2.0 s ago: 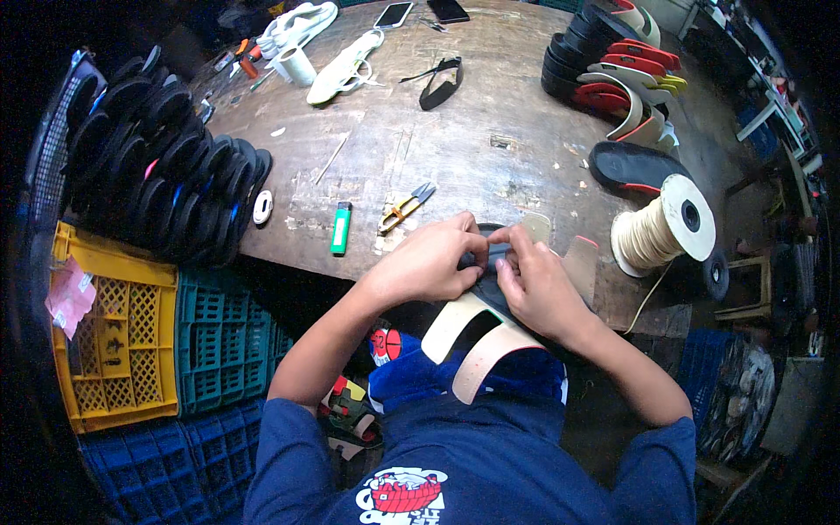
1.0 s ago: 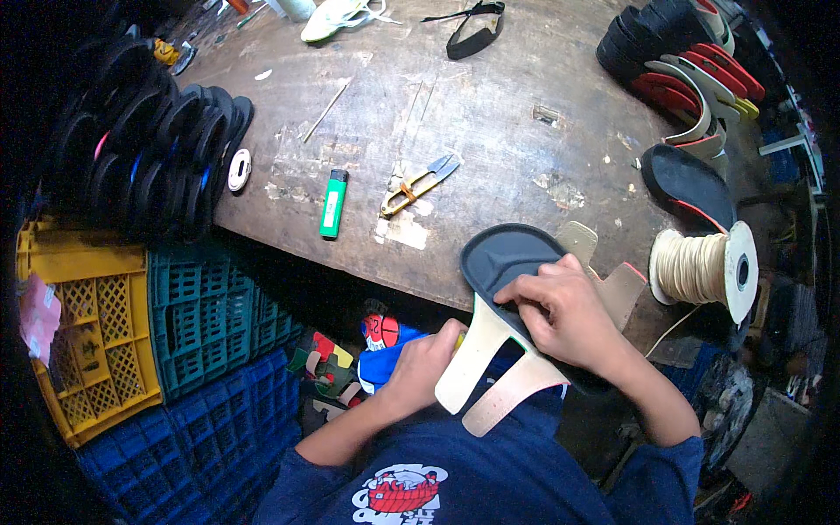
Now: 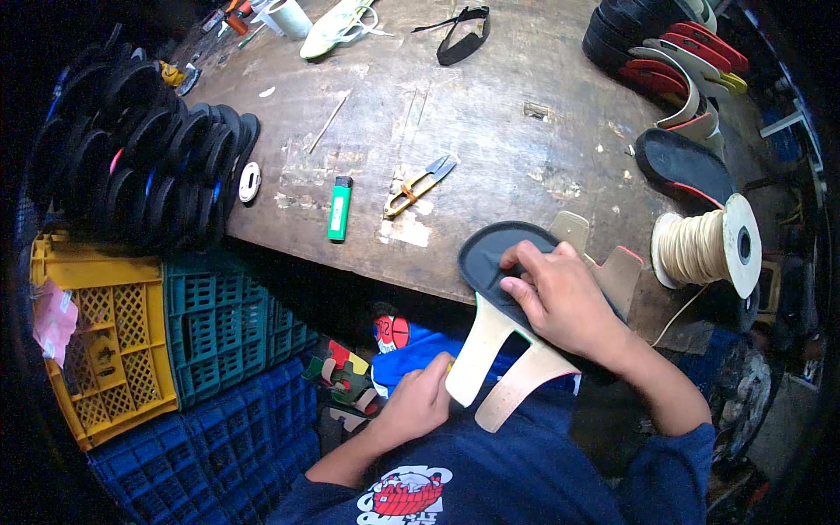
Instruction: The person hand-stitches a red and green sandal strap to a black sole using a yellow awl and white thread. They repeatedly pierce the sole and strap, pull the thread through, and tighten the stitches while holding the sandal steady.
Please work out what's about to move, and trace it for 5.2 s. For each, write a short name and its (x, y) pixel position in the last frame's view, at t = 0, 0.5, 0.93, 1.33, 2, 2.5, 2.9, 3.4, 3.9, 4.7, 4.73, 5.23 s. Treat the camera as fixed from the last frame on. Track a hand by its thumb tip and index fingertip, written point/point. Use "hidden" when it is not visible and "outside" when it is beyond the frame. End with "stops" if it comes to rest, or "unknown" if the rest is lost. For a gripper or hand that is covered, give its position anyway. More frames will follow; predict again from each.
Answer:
black sandal with red and green straps: (532, 302) (545, 294) (562, 302) (564, 294) (563, 290) (550, 334) (547, 332) (542, 334) (550, 294) (579, 297) (581, 298) (590, 297)
yellow-handled awl: (449, 369) (470, 349) (490, 278) (492, 263) (482, 318) (482, 366) (488, 322) (488, 332) (447, 331) (508, 249) (509, 249) (515, 263)
white stitching thread: hidden hidden hidden (533, 278) (532, 297) (524, 337) (516, 326) (507, 315) (499, 305) hidden hidden hidden
left hand: (453, 379)/(451, 372) (473, 363)/(451, 354) (525, 285)/(512, 267) (523, 261)/(517, 257) (520, 318)/(514, 302) (520, 368)/(514, 360) (517, 321)/(509, 296) (522, 320)/(508, 313) (486, 325)/(481, 284) (549, 245)/(536, 243) (550, 246)/(537, 244) (554, 252)/(540, 251)
right hand: (507, 285)/(513, 267) (513, 301)/(518, 283) (553, 267)/(536, 257) (537, 246)/(531, 225) (542, 250)/(549, 250) (550, 270)/(552, 287) (548, 275)/(547, 291) (536, 274)/(537, 293) (519, 275)/(522, 261) (563, 247)/(552, 227) (558, 245)/(549, 227) (537, 176)/(531, 178)

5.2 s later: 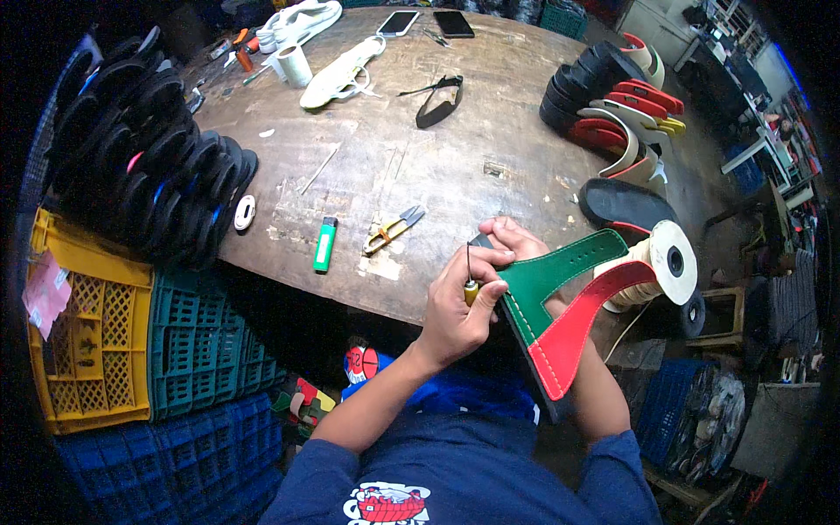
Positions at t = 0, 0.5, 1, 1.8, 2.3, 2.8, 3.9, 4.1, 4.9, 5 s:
black sandal with red and green straps: (538, 319) (535, 317) (531, 323) (492, 319) (497, 316) (535, 317) (497, 336) (495, 337) (486, 346) (485, 347)
yellow-handled awl: (471, 290) (466, 313) (463, 324) (406, 360) (416, 372) hidden hidden hidden hidden hidden
white stitching thread: hidden hidden hidden (416, 339) (464, 331) (502, 329) (462, 343) (461, 344) hidden hidden
left hand: (503, 280)/(492, 281) (503, 295)/(490, 293) (495, 306)/(486, 301) (420, 349)/(403, 327) (433, 364)/(443, 332) (462, 351)/(491, 312) (437, 375)/(453, 338) (433, 373)/(451, 340) (444, 373)/(438, 327) (445, 373)/(436, 329)
right hand: (492, 223)/(487, 225) (475, 241)/(471, 255) (473, 244)/(467, 252) (462, 232)/(479, 164) (482, 307)/(448, 285) (523, 289)/(481, 254) (477, 331)/(447, 312) (472, 334)/(446, 310) (476, 351)/(457, 268) (478, 350)/(457, 271)

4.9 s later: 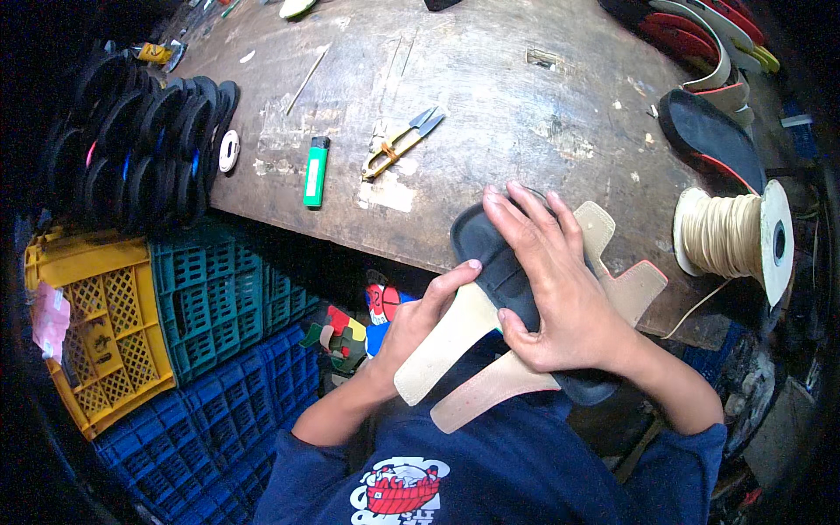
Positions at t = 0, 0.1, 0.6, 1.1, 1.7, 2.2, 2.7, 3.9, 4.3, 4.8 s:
black sandal with red and green straps: (528, 302) (527, 301) (544, 283) (555, 275) (557, 269) (544, 274) (546, 285) (562, 279) (583, 277) (580, 279)
yellow-handled awl: hidden hidden (465, 326) (466, 341) (466, 341) (483, 316) (456, 352) (453, 338) (482, 258) (475, 233)
white stitching thread: hidden hidden hidden hidden hidden hidden hidden (510, 312) (516, 288) (524, 256)
left hand: (475, 324)/(469, 267) (477, 322)/(468, 266) (456, 292)/(471, 261) (523, 259)/(512, 228) (475, 281)/(471, 266) (487, 322)/(482, 308) (464, 331)/(475, 341) (498, 360)/(482, 336) (538, 264)/(514, 239) (521, 231)/(506, 224)
right hand: (514, 309)/(491, 198) (516, 308)/(491, 203) (537, 255)/(532, 238) (558, 258)/(562, 229) (530, 279)/(513, 268) (535, 287)/(518, 282) (508, 276)/(510, 265) (564, 228)/(530, 259) (548, 236)/(546, 207) (539, 221)/(553, 194)

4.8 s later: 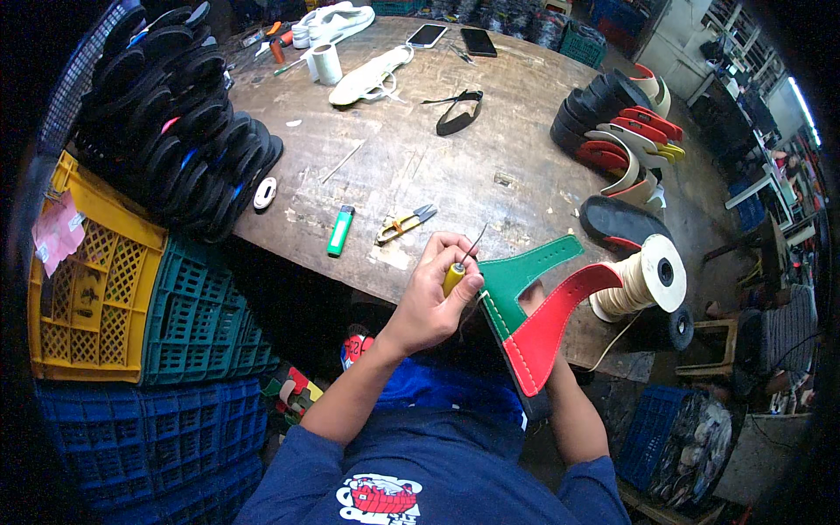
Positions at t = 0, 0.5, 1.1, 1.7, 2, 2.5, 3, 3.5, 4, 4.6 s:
black sandal with red and green straps: (520, 322) (511, 331) (491, 341) (487, 345) (488, 345) (503, 337) (509, 330) (517, 329) (527, 327) (535, 326)
yellow-handled awl: (455, 276) (440, 345) (435, 349) (433, 354) (428, 337) (408, 335) (443, 307) (451, 275) (468, 280) (469, 290)
white stitching thread: (483, 295) (484, 326) (468, 329) (463, 327) (461, 326) (457, 325) (467, 297) (464, 272) (482, 276) (481, 282)
left hand: (483, 277)/(473, 277) (474, 347)/(465, 340) (461, 338)/(458, 332) (463, 337)/(456, 325) (464, 326)/(451, 321) (438, 332)/(437, 311) (479, 302)/(478, 292) (490, 276)/(487, 272) (502, 272)/(497, 271) (500, 276)/(493, 273)
right hand: (491, 288)/(502, 272) (496, 309)/(497, 297) (491, 318)/(513, 317) (493, 320)/(509, 320) (495, 321)/(508, 322) (484, 302)/(494, 290) (482, 305)/(504, 267) (499, 294)/(510, 268) (499, 279)/(501, 267) (491, 235)/(486, 244)

